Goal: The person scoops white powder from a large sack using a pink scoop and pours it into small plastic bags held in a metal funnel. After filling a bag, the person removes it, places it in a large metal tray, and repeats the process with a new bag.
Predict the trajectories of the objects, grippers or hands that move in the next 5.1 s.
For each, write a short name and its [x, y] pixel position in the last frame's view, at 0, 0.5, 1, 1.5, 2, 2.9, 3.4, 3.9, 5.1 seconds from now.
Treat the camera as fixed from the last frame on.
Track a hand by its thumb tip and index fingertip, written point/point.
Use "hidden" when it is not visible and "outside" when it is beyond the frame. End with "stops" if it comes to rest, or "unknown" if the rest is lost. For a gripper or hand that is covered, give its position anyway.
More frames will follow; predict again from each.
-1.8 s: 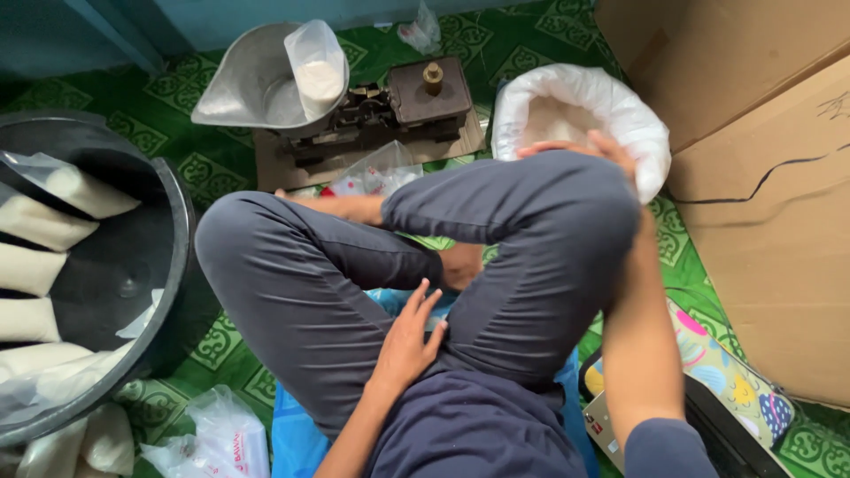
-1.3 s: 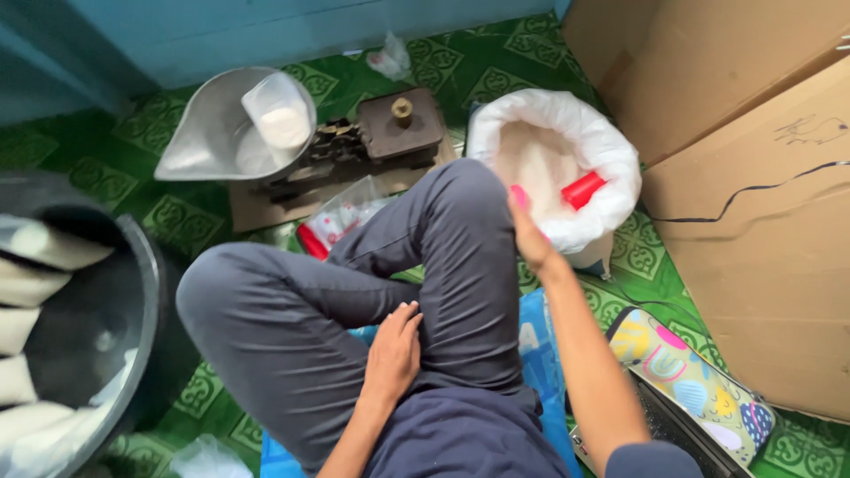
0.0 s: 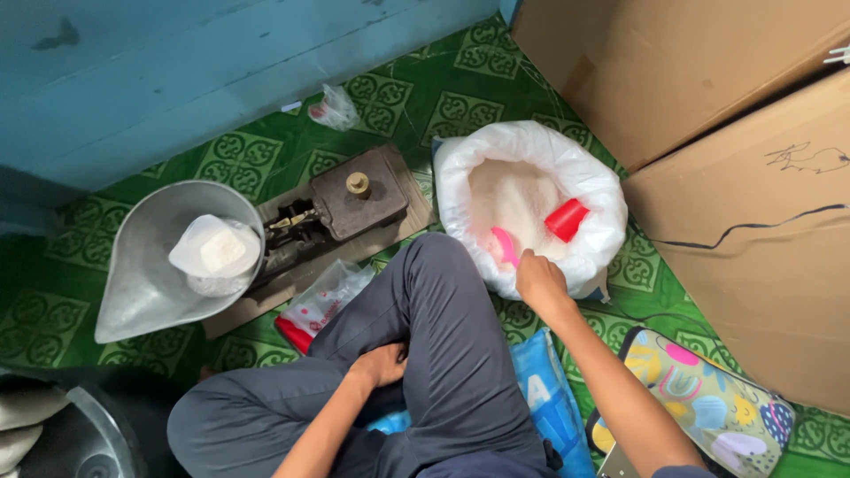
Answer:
pink plastic scoop: [509, 250] [535, 217] [510, 218] [505, 194] [520, 223] [509, 227] [532, 236] [538, 232] [379, 229]
left hand: [415, 356]/[407, 354] [401, 382]/[393, 356] [403, 387]/[389, 358] [400, 403]/[392, 350] [390, 402]/[383, 355] [396, 398]/[384, 358] [400, 395]/[385, 357] [401, 395]/[381, 358] [405, 383]/[380, 355]
right hand: [524, 275]/[530, 265] [559, 255]/[552, 245] [522, 262]/[515, 238] [527, 241]/[517, 208] [550, 262]/[529, 239] [522, 250]/[515, 232] [552, 256]/[549, 250] [551, 255]/[553, 244] [410, 252]/[406, 222]

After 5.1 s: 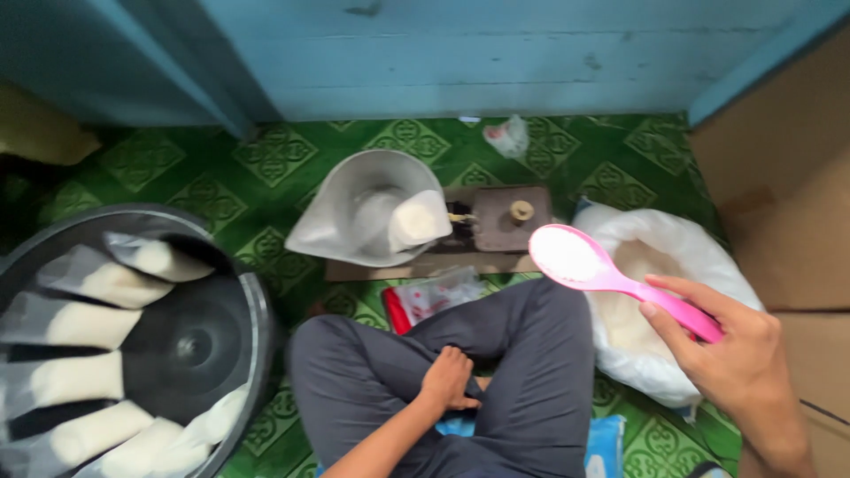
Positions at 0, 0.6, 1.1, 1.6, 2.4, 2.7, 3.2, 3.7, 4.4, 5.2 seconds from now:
pink plastic scoop: [608, 276] [470, 227] [444, 208] [434, 205] [450, 206] [501, 211] [705, 286] [672, 314] [656, 309] [658, 317]
right hand: [649, 311]/[654, 285] [498, 238]/[497, 225] [465, 210]/[469, 203] [450, 206]/[454, 206] [470, 201]/[473, 201] [527, 216]/[528, 216] [735, 315]/[737, 304] [670, 353]/[678, 329] [669, 353]/[661, 327] [655, 345]/[658, 327]

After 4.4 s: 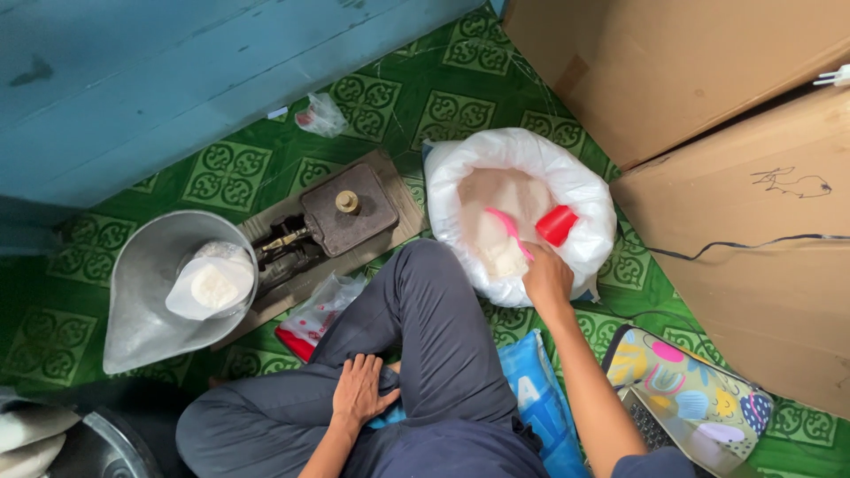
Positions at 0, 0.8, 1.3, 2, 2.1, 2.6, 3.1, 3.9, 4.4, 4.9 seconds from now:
pink plastic scoop: [510, 228] [512, 236] [516, 241] [526, 240] [525, 240] [491, 234] [361, 270] [186, 325] [166, 317] [163, 310]
right hand: [534, 264]/[521, 243] [518, 265]/[518, 245] [532, 264]/[533, 258] [535, 266]/[541, 253] [536, 265]/[540, 252] [516, 259]/[528, 242] [396, 285]/[401, 264] [204, 329]/[218, 309] [173, 320]/[196, 298] [167, 308]/[190, 289]

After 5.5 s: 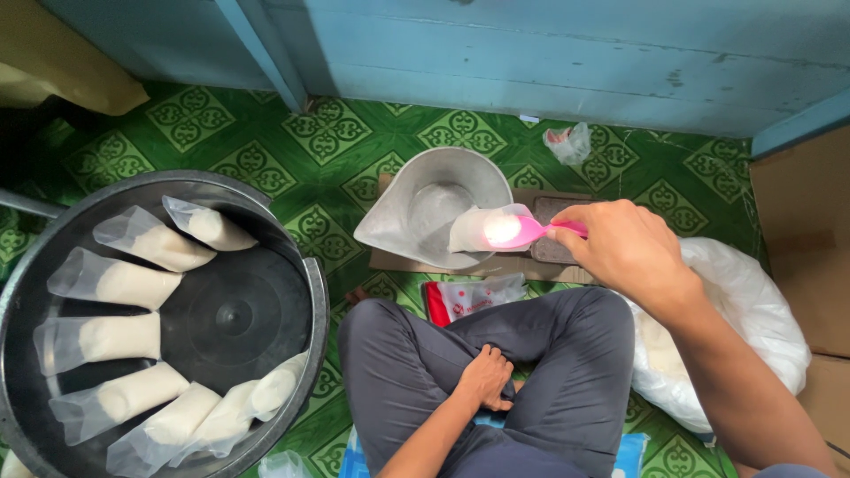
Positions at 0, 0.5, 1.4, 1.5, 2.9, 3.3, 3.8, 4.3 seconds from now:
pink plastic scoop: [533, 230] [534, 230] [617, 254] [640, 259] [679, 327] [701, 345] [711, 345] [737, 355]
right hand: [554, 231]/[556, 227] [556, 232]/[557, 225] [652, 270]/[650, 260] [675, 283]/[677, 268] [680, 357]/[681, 340] [707, 376]/[706, 367] [720, 375]/[717, 368] [737, 382]/[743, 374]

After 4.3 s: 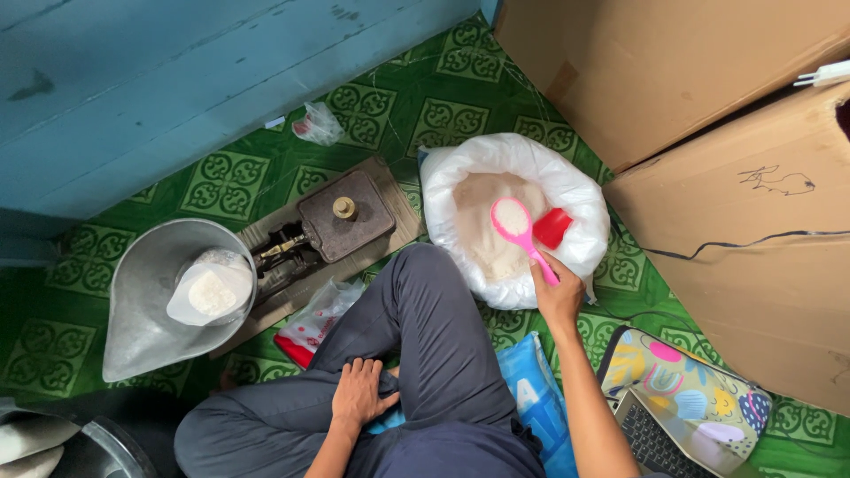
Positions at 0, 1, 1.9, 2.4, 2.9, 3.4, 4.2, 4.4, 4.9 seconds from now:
pink plastic scoop: [525, 239] [427, 243] [180, 316] [176, 308] [168, 311] [158, 312] [165, 311] [214, 291] [458, 231]
right hand: [534, 263]/[538, 251] [465, 265]/[467, 237] [197, 317]/[207, 296] [186, 310]/[200, 286] [170, 309]/[191, 290] [159, 310]/[182, 293] [174, 313]/[194, 295] [237, 299]/[245, 276] [483, 258]/[488, 245]

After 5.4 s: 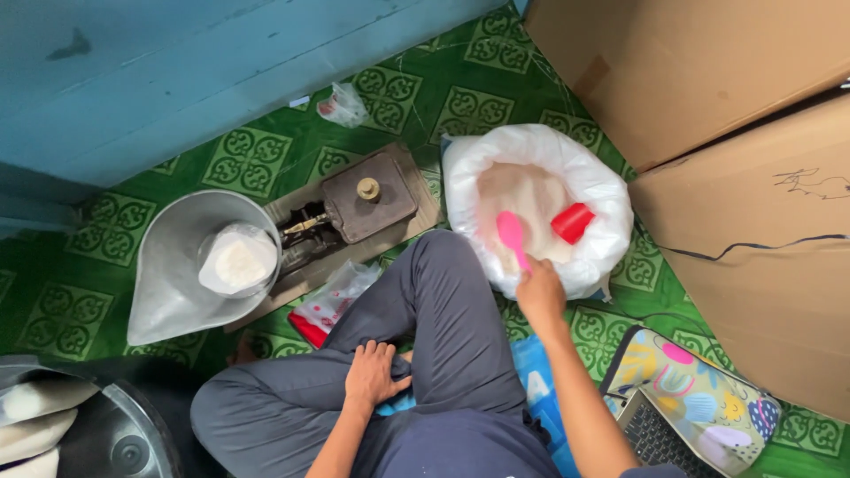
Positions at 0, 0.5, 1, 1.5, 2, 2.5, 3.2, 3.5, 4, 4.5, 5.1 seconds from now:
pink plastic scoop: [515, 242] [525, 231] [534, 231] [528, 223] [420, 239] [256, 289] [205, 274] [210, 274] [209, 274] [207, 275] [221, 278]
right hand: [528, 273]/[525, 255] [547, 269]/[539, 247] [556, 271]/[554, 253] [561, 254]/[558, 235] [476, 256]/[462, 232] [290, 289]/[279, 272] [222, 273]/[224, 254] [226, 275]/[226, 257] [223, 276]/[225, 260] [225, 279]/[223, 264] [249, 288]/[238, 275]

